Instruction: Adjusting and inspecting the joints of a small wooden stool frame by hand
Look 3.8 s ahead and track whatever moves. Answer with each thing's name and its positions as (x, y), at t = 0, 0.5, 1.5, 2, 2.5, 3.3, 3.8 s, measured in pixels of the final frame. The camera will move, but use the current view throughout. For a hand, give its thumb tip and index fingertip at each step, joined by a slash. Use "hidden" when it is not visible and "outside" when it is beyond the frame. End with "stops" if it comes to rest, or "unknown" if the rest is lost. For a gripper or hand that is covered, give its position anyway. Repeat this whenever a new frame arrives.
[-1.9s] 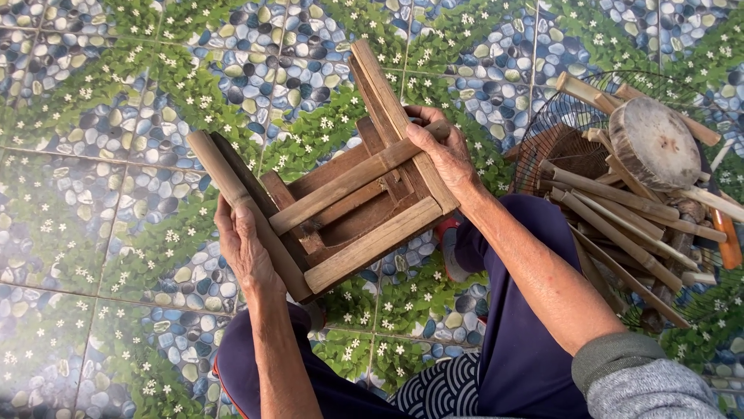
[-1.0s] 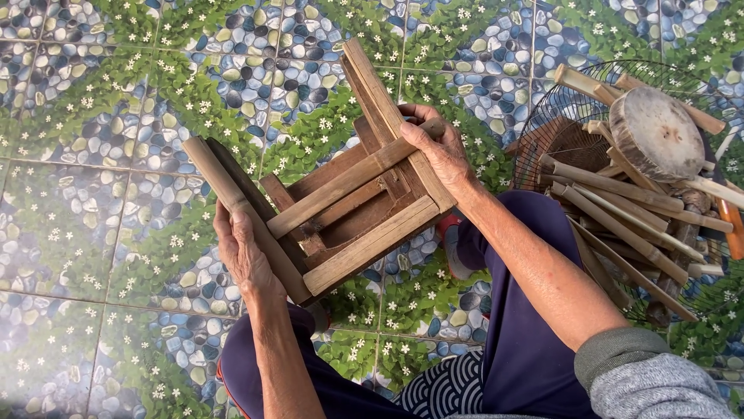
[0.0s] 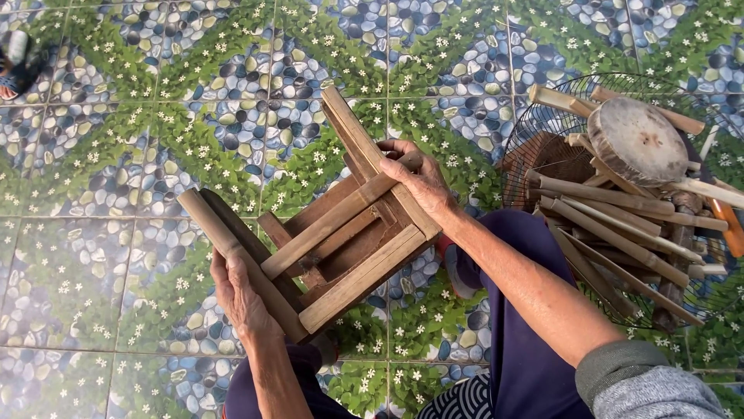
left hand: (230, 256)/(219, 241) (233, 257)/(215, 243) (228, 254)/(210, 241) (228, 253)/(203, 237) (239, 253)/(205, 239) (249, 250)/(206, 238) (246, 250)/(206, 237)

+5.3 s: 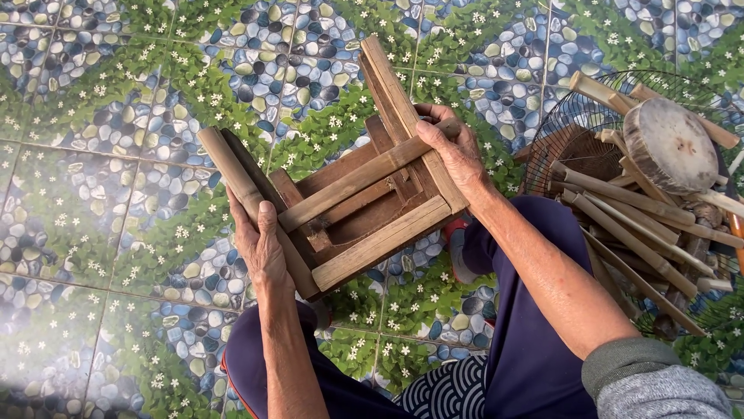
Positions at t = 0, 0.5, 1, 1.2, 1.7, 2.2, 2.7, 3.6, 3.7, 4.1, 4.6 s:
left hand: (266, 202)/(228, 185) (264, 202)/(227, 186) (266, 201)/(228, 185) (263, 201)/(226, 184) (260, 201)/(228, 184) (255, 201)/(228, 185) (251, 200)/(223, 183) (246, 208)/(227, 186) (245, 210)/(227, 187) (244, 204)/(232, 184) (244, 203)/(230, 183)
right hand: (413, 122)/(410, 109) (414, 125)/(411, 109) (413, 126)/(410, 110) (412, 125)/(409, 109) (413, 123)/(411, 110) (411, 119)/(411, 103) (406, 123)/(406, 110) (411, 118)/(412, 101) (412, 120)/(412, 107) (415, 121)/(419, 135) (413, 121)/(411, 108)

